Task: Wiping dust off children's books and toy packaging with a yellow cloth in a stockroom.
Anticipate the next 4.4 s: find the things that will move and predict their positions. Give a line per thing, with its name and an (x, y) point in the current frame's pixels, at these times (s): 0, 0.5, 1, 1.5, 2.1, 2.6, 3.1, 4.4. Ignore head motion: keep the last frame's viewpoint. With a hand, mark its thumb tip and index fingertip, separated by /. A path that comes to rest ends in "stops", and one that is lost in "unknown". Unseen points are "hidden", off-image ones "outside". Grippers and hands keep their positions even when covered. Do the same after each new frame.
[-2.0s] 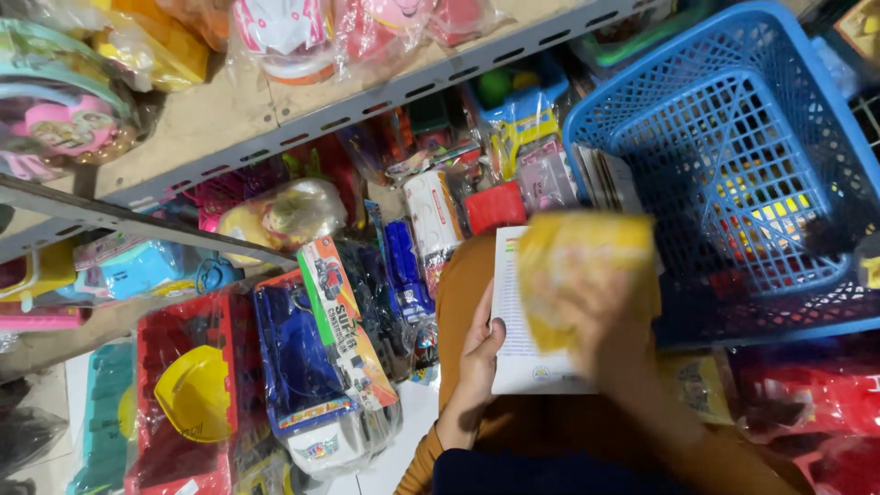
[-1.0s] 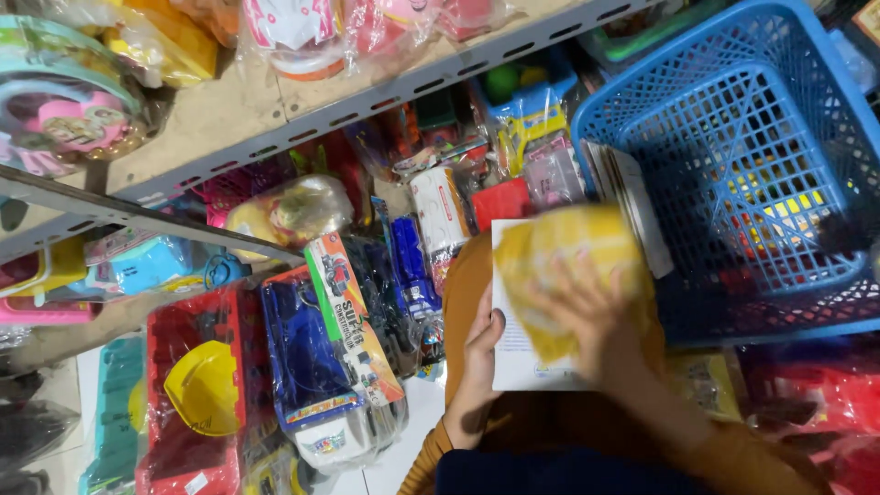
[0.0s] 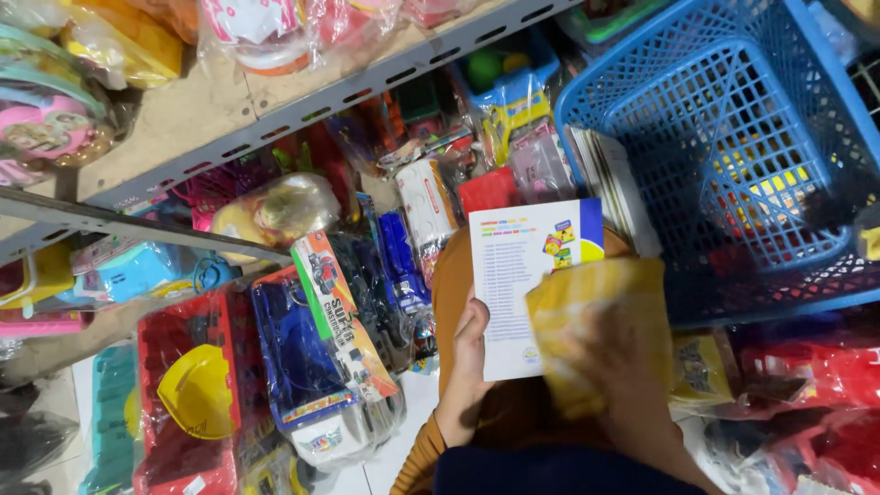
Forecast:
yellow checked cloth: (600, 327) (527, 355) (578, 248) (520, 259) (563, 307) (576, 331) (545, 350) (570, 223)
right hand: (572, 387)/(553, 347) (531, 381)/(502, 353) (524, 311)/(524, 260) (535, 300)/(488, 265) (562, 347)/(533, 316) (579, 385)/(538, 351) (546, 384)/(514, 353) (549, 288)/(530, 236)

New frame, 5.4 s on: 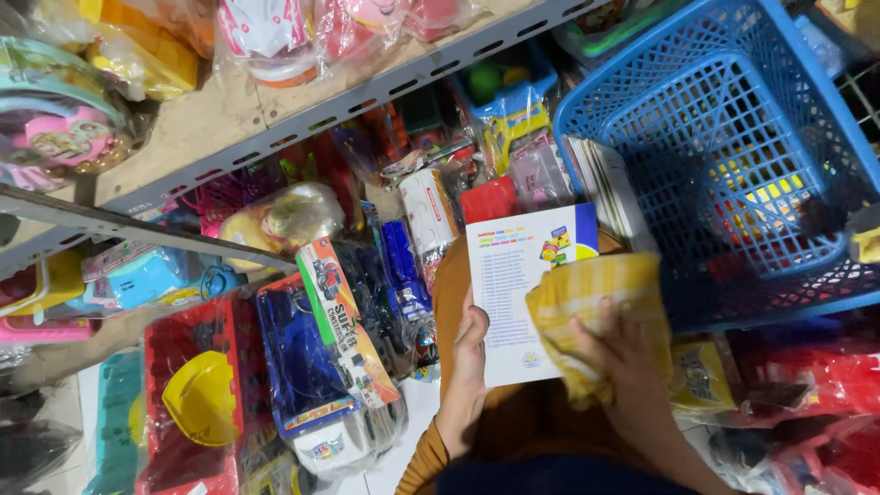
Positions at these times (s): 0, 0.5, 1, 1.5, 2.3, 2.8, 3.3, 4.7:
yellow checked cloth: (600, 322) (577, 335) (544, 285) (569, 221) (548, 367) (576, 320) (556, 289) (580, 350)
left hand: (471, 308)/(490, 269) (468, 310)/(486, 270) (481, 312)/(494, 288) (477, 302)/(492, 270) (471, 305)/(489, 270) (470, 305)/(484, 271) (473, 306)/(487, 278) (469, 304)/(486, 268)
right hand: (581, 377)/(559, 333) (564, 383)/(536, 345) (540, 326)/(510, 297) (553, 279)/(531, 232) (552, 404)/(523, 369) (565, 376)/(531, 346) (533, 336)/(514, 297) (562, 401)/(538, 362)

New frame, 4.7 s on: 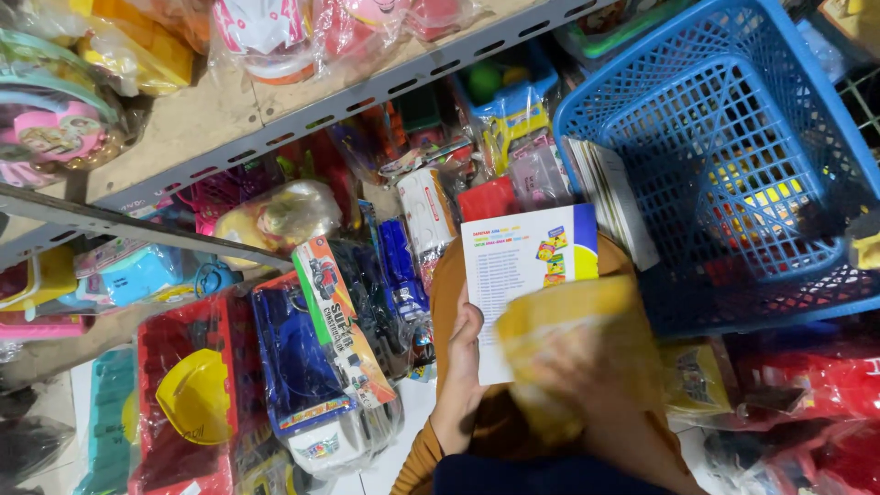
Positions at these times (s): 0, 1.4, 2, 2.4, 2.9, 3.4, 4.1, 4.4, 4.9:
yellow checked cloth: (577, 351) (531, 299) (770, 248) (809, 211) (773, 244) (774, 239) (778, 251) (777, 248) (777, 241)
Mengenal Huruf alphabet book: (536, 293) (547, 294) (627, 268) (635, 85) outside outside outside outside outside
left hand: (467, 305)/(484, 269) (474, 324)/(512, 299) (548, 310)/(515, 258) (546, 159)/(537, 125) outside outside outside outside outside
right hand: (558, 401)/(535, 363) (518, 356)/(522, 287) (705, 286)/(726, 265) (815, 235)/(853, 206) (790, 276)/(798, 275) (792, 253)/(814, 233) (794, 265)/(817, 241) (790, 262)/(824, 238) (766, 256)/(796, 237)

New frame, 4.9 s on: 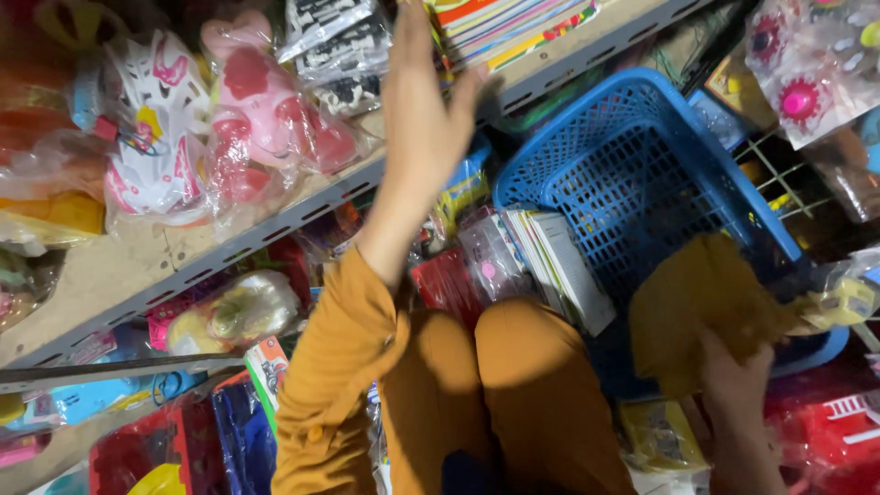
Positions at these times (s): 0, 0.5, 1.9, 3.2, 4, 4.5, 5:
yellow checked cloth: (708, 311) (586, 274) (598, 292) (744, 267) (692, 422) (547, 375) (484, 389)
PAUD Kendaraan vehicle book: hidden hidden (567, 280) (648, 266) (532, 435) (507, 406) (497, 406)
left hand: (481, 70)/(434, 4) (514, 254)/(529, 220) (537, 260)/(544, 244) (581, 303)/(566, 240) (466, 439)/(456, 401) (463, 422)/(449, 379) (454, 427)/(439, 385)
right hand: (700, 326)/(725, 305) (575, 303)/(592, 289) (597, 320)/(611, 304) (687, 288)/(680, 249) (701, 435)/(677, 385) (511, 432)/(514, 393) (480, 448)/(453, 415)

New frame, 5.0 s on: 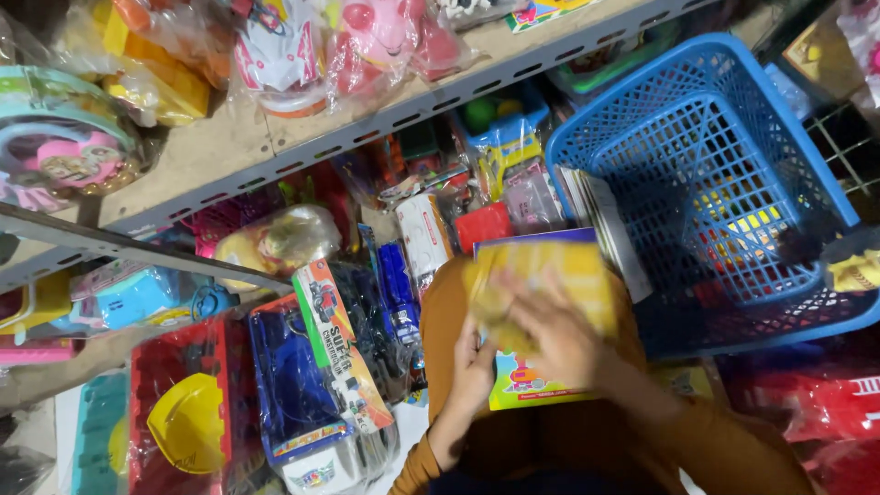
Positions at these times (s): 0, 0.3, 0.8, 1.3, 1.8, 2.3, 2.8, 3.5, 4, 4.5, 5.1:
yellow checked cloth: (540, 292) (553, 313) (574, 320) (524, 383) (559, 326) (556, 247) (535, 343) (540, 375) (558, 289) (530, 276) (576, 317)
left hand: (501, 333)/(488, 297) (494, 333)/(480, 295) (479, 328)/(477, 298) (469, 329)/(474, 287) (473, 326)/(480, 294) (478, 327)/(483, 295) (477, 332)/(477, 304) (463, 321)/(475, 288) (468, 326)/(483, 291) stops
right hand: (529, 344)/(509, 311) (533, 367)/(525, 326) (543, 379)/(522, 340) (520, 424)/(496, 396) (529, 365)/(514, 327) (515, 321)/(493, 265) (541, 358)/(515, 329) (544, 416)/(510, 388) (538, 341)/(521, 279) (512, 331)/(487, 282) (544, 384)/(520, 344)

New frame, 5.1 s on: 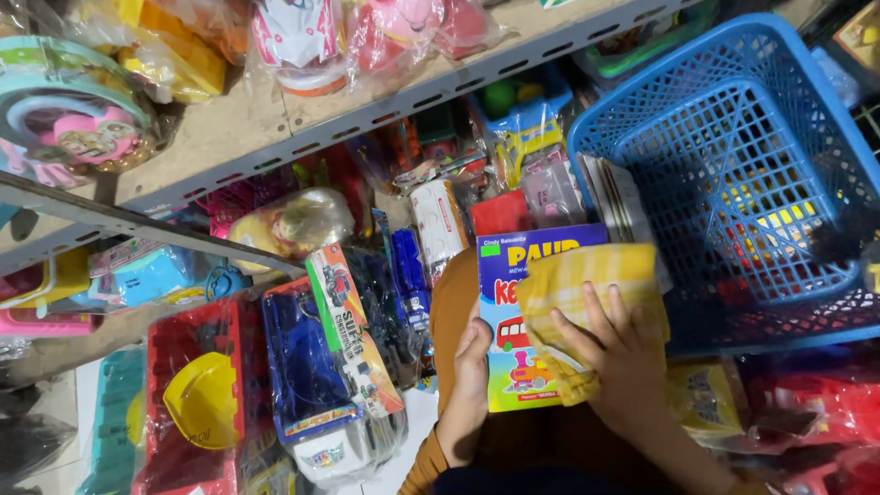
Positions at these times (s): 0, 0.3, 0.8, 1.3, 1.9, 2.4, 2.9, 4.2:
yellow checked cloth: (594, 313) (584, 327) (541, 323) (578, 241) (556, 379) (575, 321) (526, 282) (552, 382)
right hand: (558, 380)/(535, 338) (552, 418)/(512, 396) (536, 365)/(511, 321) (540, 315)/(527, 255) (574, 396)/(538, 370) (533, 377)/(515, 336) (508, 351)/(478, 297) (554, 418)/(517, 389)

